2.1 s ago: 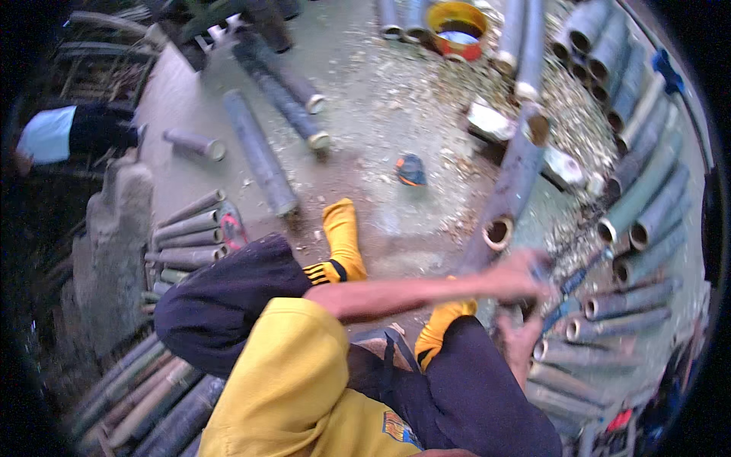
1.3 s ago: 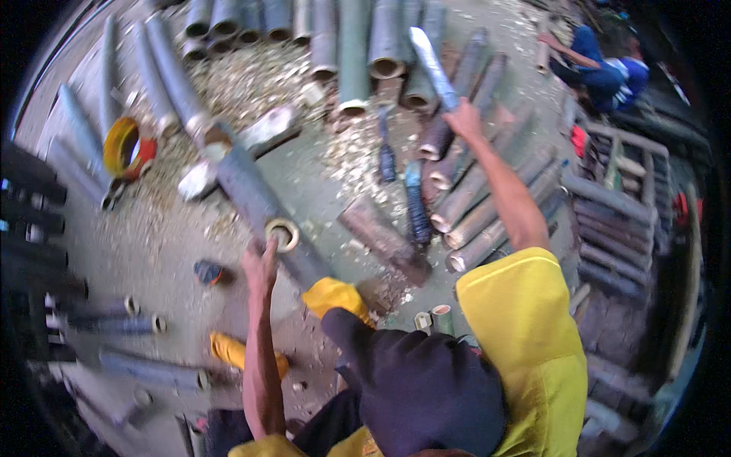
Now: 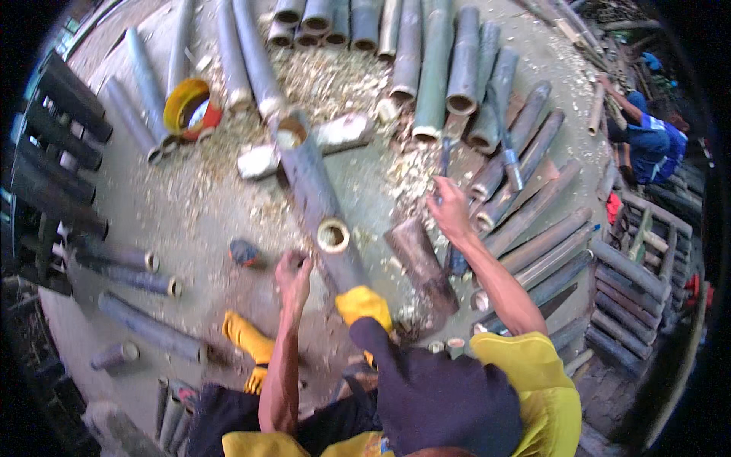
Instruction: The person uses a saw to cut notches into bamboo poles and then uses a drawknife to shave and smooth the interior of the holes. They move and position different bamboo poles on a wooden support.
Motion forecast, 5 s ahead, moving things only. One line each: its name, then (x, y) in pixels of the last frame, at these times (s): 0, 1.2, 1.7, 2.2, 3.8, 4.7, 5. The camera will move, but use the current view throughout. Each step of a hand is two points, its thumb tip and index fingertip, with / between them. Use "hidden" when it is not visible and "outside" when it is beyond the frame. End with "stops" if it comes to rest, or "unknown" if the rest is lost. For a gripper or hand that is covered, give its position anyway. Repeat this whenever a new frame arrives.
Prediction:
curved carving knife with black wrapped handle: (457, 258) (457, 258) (457, 258) (465, 253) (354, 290) (194, 115) (197, 97)
left hand: (309, 260)/(306, 258) (305, 265)/(302, 261) (290, 280)/(288, 275) (296, 277)/(295, 274) (314, 289)/(313, 285) (301, 265)/(300, 264) (306, 259)/(307, 258)
right hand: (428, 196)/(434, 177) (297, 105)/(299, 83) (474, 245)/(482, 233) (456, 257)/(467, 238) (372, 275)/(372, 246) (207, 113)/(206, 101) (207, 100)/(207, 84)

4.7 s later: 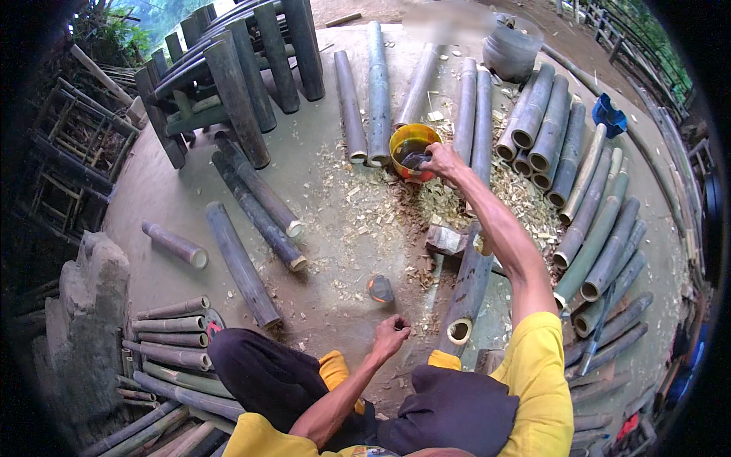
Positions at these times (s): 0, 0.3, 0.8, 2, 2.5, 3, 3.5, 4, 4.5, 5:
curved carving knife with black wrapped handle: (420, 160) (440, 153) (501, 355) (526, 346) (436, 166) (467, 211) (468, 363) (454, 358) (465, 362) (471, 366)
left hand: (410, 328)/(409, 326) (418, 326)/(417, 325) (424, 330)/(426, 326) (422, 333)/(423, 330) (428, 336)/(428, 335) (415, 323)/(417, 321) (419, 328)/(419, 325) stops
right hand: (426, 164)/(428, 152) (440, 159)/(445, 145) (493, 368)/(494, 355) (517, 354)/(527, 342) (435, 157)/(433, 162) (471, 228)/(463, 218) (463, 376)/(463, 369) (449, 376)/(454, 369) (460, 377)/(461, 373) (466, 380)/(467, 375)

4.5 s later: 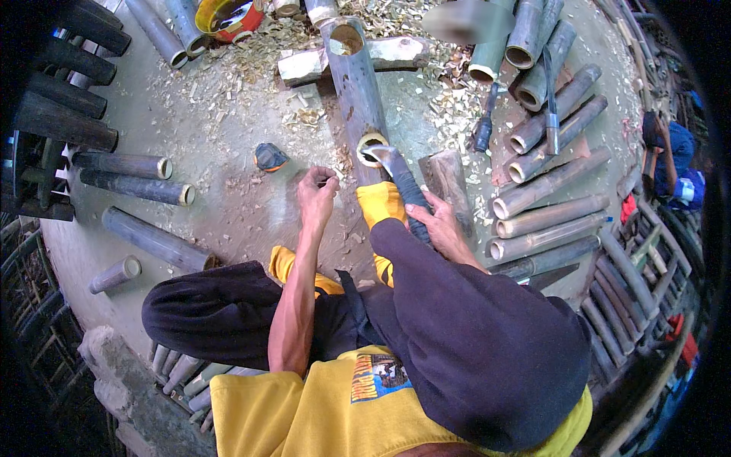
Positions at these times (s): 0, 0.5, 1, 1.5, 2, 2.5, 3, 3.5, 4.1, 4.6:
curved carving knife with black wrapped handle: (404, 185) (415, 186) (417, 189) (421, 199) (431, 198) (454, 183) (363, 157) (301, 27) (230, 0) (425, 178)
right hand: (408, 205)/(408, 200) (418, 205)/(417, 198) (419, 206)/(419, 198) (421, 212)/(423, 208) (429, 208)/(430, 207) (449, 200)/(460, 186) (374, 202)/(383, 163) (317, 54)/(314, 14) (237, 1)/outside (435, 193)/(428, 191)

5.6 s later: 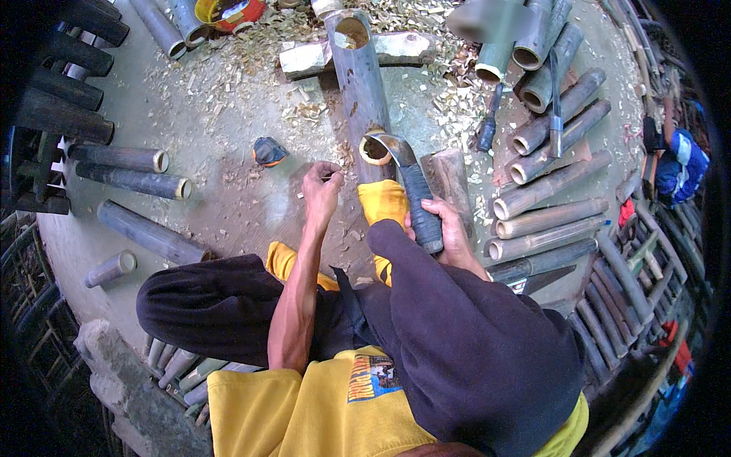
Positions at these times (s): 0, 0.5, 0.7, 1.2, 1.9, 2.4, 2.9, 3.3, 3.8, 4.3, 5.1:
curved carving knife with black wrapped handle: (413, 186) (400, 189) (404, 184) (401, 183) (396, 191) (420, 172) (419, 176) (441, 153) (446, 106) outside outside
left hand: (337, 176)/(337, 171) (339, 174)/(338, 169) (338, 173)/(337, 170) (336, 172)/(336, 168) (340, 174)/(338, 169) (331, 294)/(402, 251) unknown
right hand: (426, 199)/(415, 203) (414, 202)/(405, 207) (416, 201)/(405, 207) (414, 201)/(402, 208) (413, 198)/(404, 207) (436, 192)/(426, 198) (453, 193)/(442, 205) (462, 188)/(450, 192) (464, 151)/(454, 138) outside (322, 8)/outside

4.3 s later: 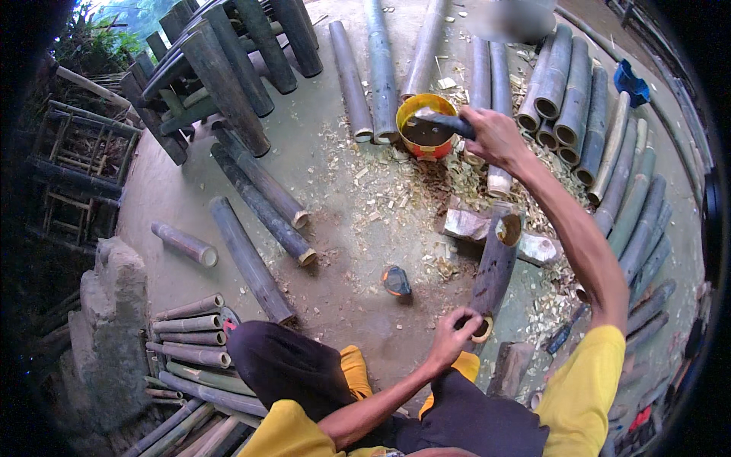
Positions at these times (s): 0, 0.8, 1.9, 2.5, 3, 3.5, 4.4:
curved carving knife with black wrapped handle: (449, 122) (503, 167) (478, 368) (498, 339) (502, 346) (480, 363) (491, 333)
left hand: (478, 319)/(477, 320) (470, 314)/(466, 307) (481, 360)/(484, 364) (499, 332)/(507, 333) (499, 336)/(506, 337) (480, 366)/(484, 358) (489, 325)/(497, 325)
right hand: (468, 140)/(466, 118) (507, 206)/(516, 163) (488, 387)/(491, 370) (517, 350)/(518, 337) (520, 348)/(515, 339) (483, 377)/(489, 367) (507, 339)/(506, 331)

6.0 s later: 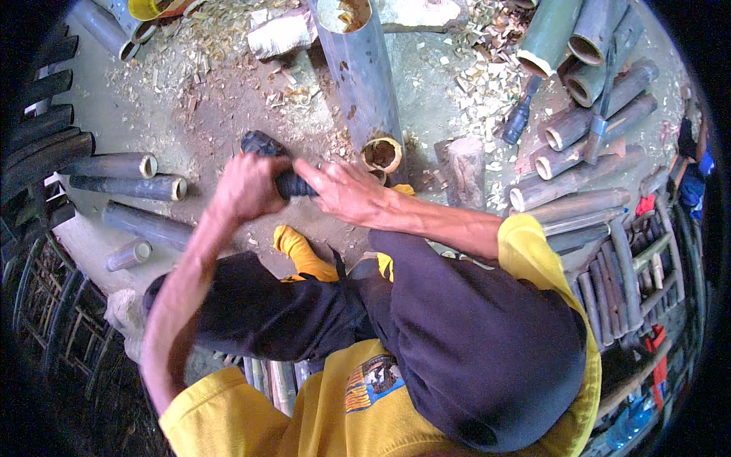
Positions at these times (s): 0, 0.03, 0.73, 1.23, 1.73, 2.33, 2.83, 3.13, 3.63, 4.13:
curved carving knife with black wrapped handle: (304, 183) (307, 190) (323, 215) (322, 219) (323, 212) (327, 219) (307, 162) (362, 240) (332, 223) (312, 201)
left hand: (279, 192)/(286, 170) (287, 204)/(291, 181) (296, 221)/(299, 204) (308, 232)/(306, 214) (323, 230)/(315, 205) (324, 226)/(319, 204) (265, 163)/(274, 149) (353, 253)/(344, 228) (330, 240)/(323, 220) (307, 219)/(302, 197)
right hand: (318, 194)/(304, 170) (324, 199)/(308, 177) (337, 210)/(317, 190) (344, 213)/(321, 201) (333, 205)/(326, 200) (337, 203)/(325, 195) (314, 181)/(306, 152) (370, 226)/(348, 216) (357, 216)/(340, 206) (327, 196)/(313, 187)

